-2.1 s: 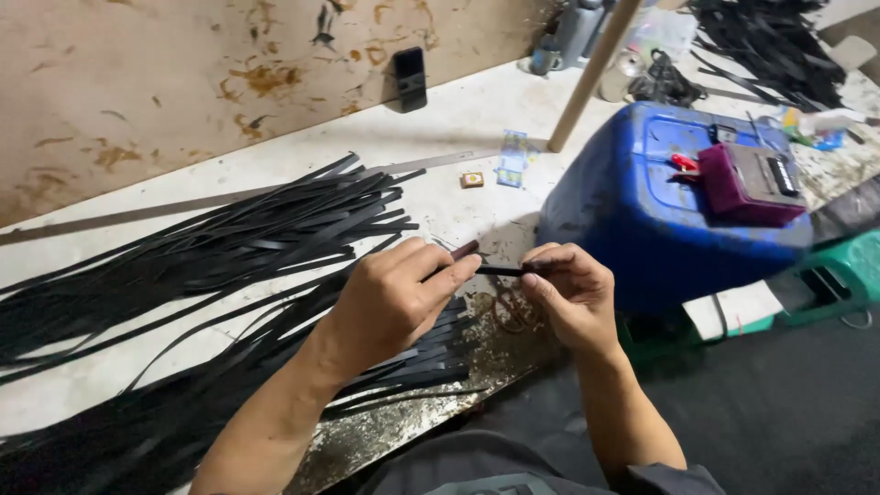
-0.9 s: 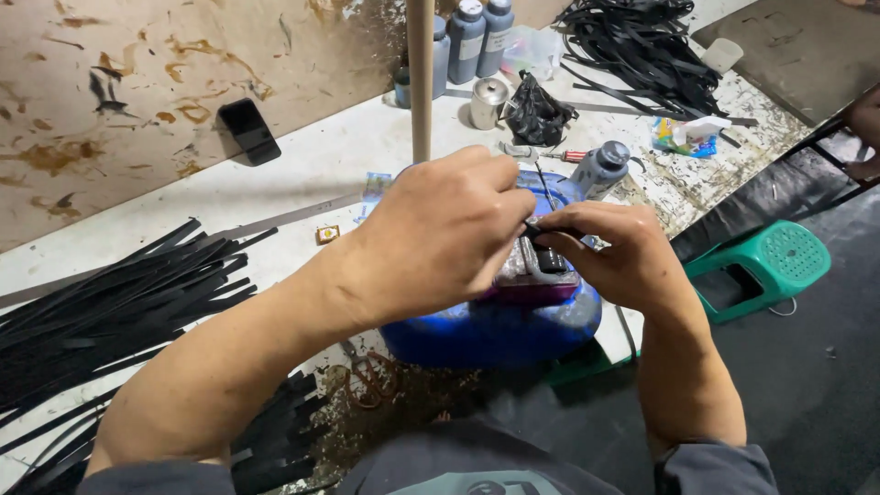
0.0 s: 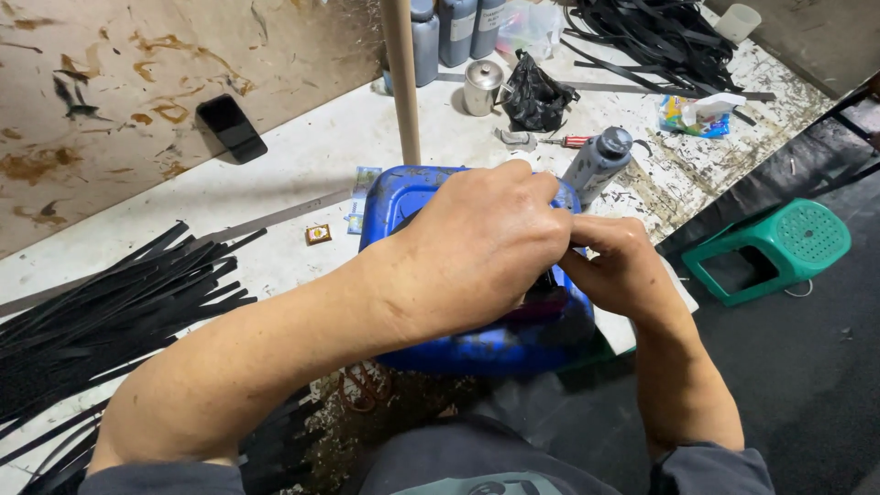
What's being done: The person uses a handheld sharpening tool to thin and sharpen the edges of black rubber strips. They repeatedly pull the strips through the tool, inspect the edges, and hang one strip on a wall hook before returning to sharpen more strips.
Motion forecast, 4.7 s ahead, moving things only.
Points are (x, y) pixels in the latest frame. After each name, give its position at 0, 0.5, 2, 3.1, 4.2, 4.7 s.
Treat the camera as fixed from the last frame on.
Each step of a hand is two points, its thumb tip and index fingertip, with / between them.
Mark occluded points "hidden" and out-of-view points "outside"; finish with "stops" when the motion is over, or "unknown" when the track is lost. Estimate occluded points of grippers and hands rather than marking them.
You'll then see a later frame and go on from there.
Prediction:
black rubber strip: (577, 247) hidden (491, 261) (534, 249) stops
left hand: (523, 257)/(532, 248) (521, 259)/(533, 243) (462, 266)/(470, 263) (509, 266)/(506, 267) (514, 259)/(518, 265) (515, 265)/(523, 263)
right hand: (556, 241)/(553, 252) (552, 239)/(557, 252) (531, 250)/(528, 254) (553, 256)/(546, 244) (558, 251)/(564, 250) (548, 257)/(548, 245)

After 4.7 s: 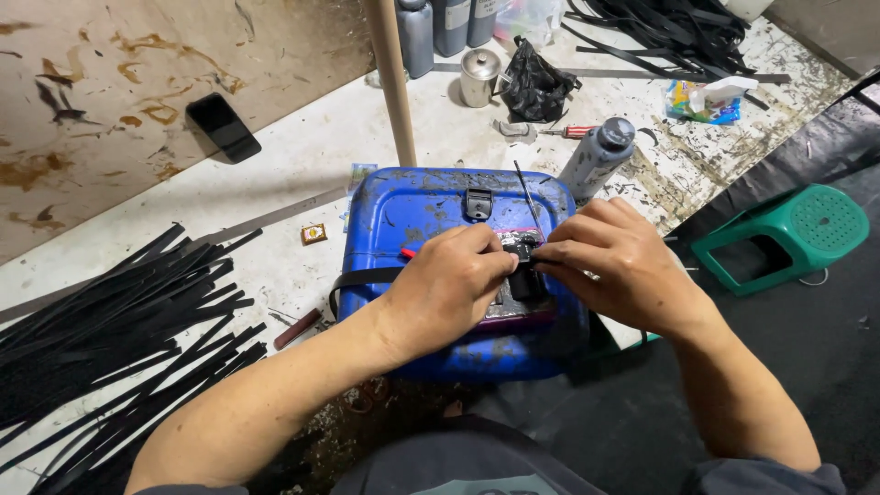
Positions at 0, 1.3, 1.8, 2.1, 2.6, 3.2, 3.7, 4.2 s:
black rubber strip: (525, 261) (529, 265) (546, 263) (534, 265) (529, 267) (535, 268) (547, 269) (547, 271)
right hand: (537, 266)/(536, 254) (543, 267)/(544, 261) (573, 270)/(576, 259) (547, 264)/(553, 263) (540, 266)/(543, 261) (549, 273)/(554, 264) (580, 272)/(584, 273) (579, 273)/(587, 275)

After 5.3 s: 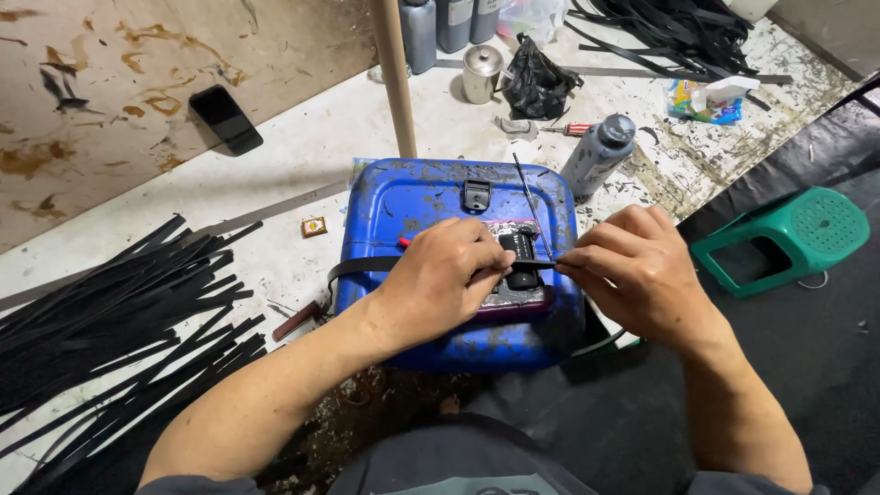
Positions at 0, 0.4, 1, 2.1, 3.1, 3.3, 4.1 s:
right hand: (556, 268)/(563, 262) (532, 265)/(536, 260) (534, 264)/(539, 259) (539, 270)/(545, 263) (569, 267)/(578, 267) (537, 266)/(541, 266) (563, 266)/(571, 266)

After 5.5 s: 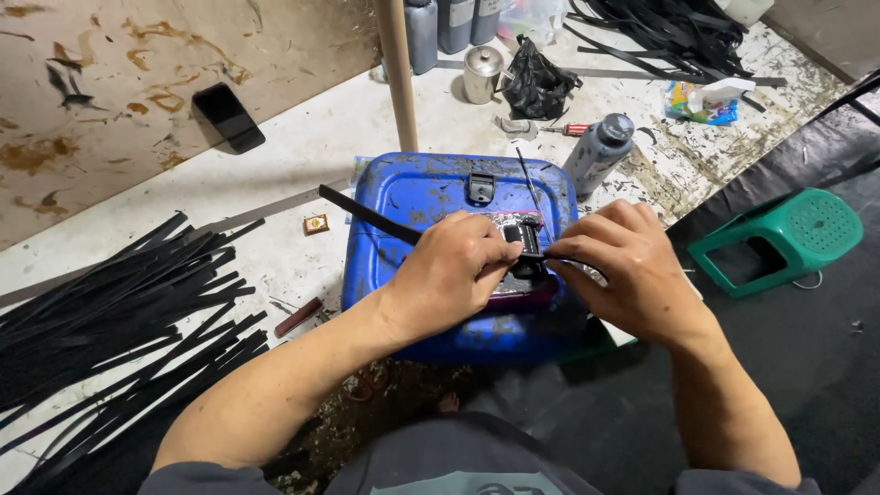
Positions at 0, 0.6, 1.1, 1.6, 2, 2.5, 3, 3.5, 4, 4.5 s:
right hand: (550, 259)/(555, 256) (540, 263)/(544, 255) (551, 262)/(555, 256) (561, 263)/(566, 258) (567, 260)/(571, 260) (556, 258)/(563, 258) (540, 259)/(548, 257) (543, 261)/(549, 257) (545, 258)/(549, 259) (570, 256)/(576, 254)

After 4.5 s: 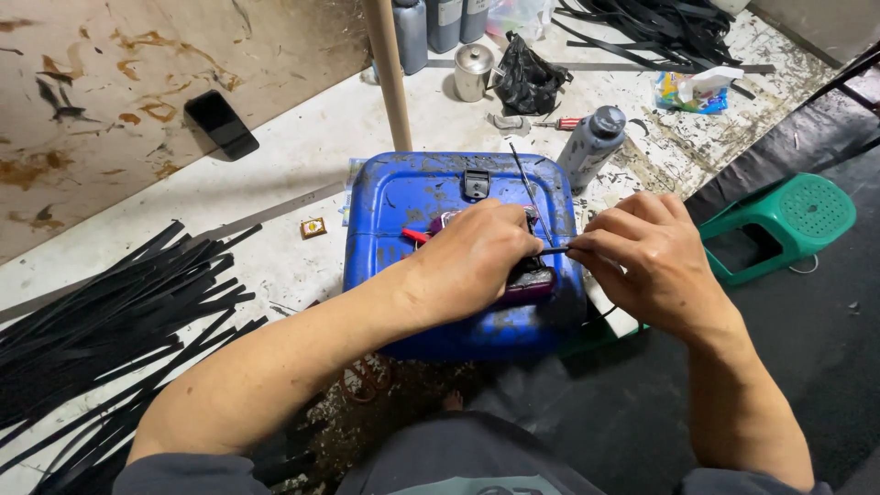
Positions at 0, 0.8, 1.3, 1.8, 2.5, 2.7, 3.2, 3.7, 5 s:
black rubber strip: (554, 250) (589, 240) (596, 232) (587, 229) (614, 242) (638, 257) (588, 360) (533, 432) (531, 379)
purple box tool with black roller: (506, 261) (506, 261) (506, 261) (506, 261) (506, 261) (506, 261) (506, 261) (506, 261) (488, 244)
left hand: (508, 257)/(529, 264) (532, 243)/(545, 241) (541, 233)/(559, 227) (540, 234)/(556, 219) (562, 246)/(578, 222) (588, 257)/(594, 250) (580, 372)/(568, 387) (520, 455)/(522, 456) (521, 388)/(517, 385)
right hand: (568, 249)/(574, 248) (612, 236)/(620, 235) (615, 220)/(640, 241) (604, 220)/(638, 244) (635, 241)/(662, 259) (665, 267)/(693, 297) (613, 384)/(617, 389) (546, 442)/(560, 456) (476, 289)/(440, 189)

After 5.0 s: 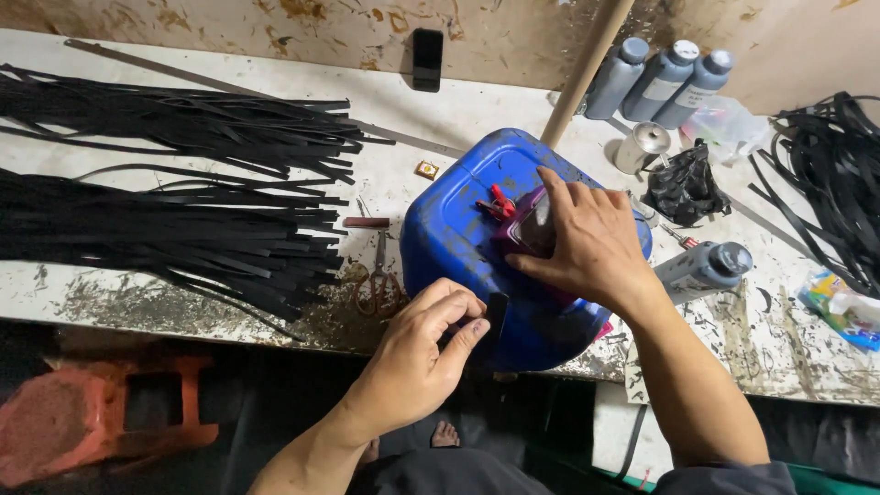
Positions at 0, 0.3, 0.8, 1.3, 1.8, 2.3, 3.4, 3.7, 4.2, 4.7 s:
black rubber strip: (495, 323) (500, 326) (491, 333) (411, 359) (268, 422) outside outside outside outside outside
purple box tool with black roller: (543, 231) (544, 233) (560, 245) (560, 245) (560, 245) hidden hidden hidden hidden hidden
left hand: (483, 320)/(482, 322) (490, 325)/(488, 326) (481, 326)/(475, 337) (400, 348)/(405, 357) (187, 440)/(199, 442) outside outside outside outside outside
right hand: (508, 261)/(541, 169) (506, 263)/(543, 172) (553, 293)/(565, 268) (491, 391)/(496, 385) (336, 435)/(312, 451) outside outside outside outside outside

